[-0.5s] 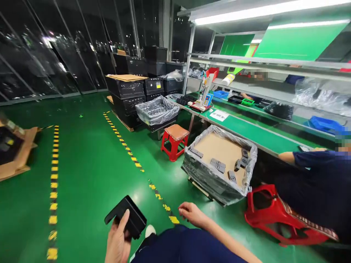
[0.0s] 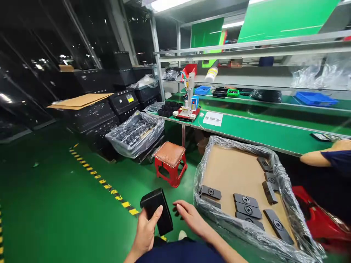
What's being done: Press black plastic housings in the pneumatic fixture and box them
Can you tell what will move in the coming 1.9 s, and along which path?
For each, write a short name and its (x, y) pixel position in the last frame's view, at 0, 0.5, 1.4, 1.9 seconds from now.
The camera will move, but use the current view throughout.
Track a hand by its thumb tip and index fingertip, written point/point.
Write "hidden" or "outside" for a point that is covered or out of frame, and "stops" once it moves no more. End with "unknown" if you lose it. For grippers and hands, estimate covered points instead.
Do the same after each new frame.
black plastic housing: (158, 209) (172, 147) (211, 133) (222, 122)
left hand: (157, 206)/(155, 197) (175, 144)/(176, 146) (214, 132)/(212, 136) (227, 121)/(223, 124)
right hand: (175, 208)/(171, 210) (176, 146)/(177, 147) (214, 134)/(212, 137) (226, 123)/(222, 126)

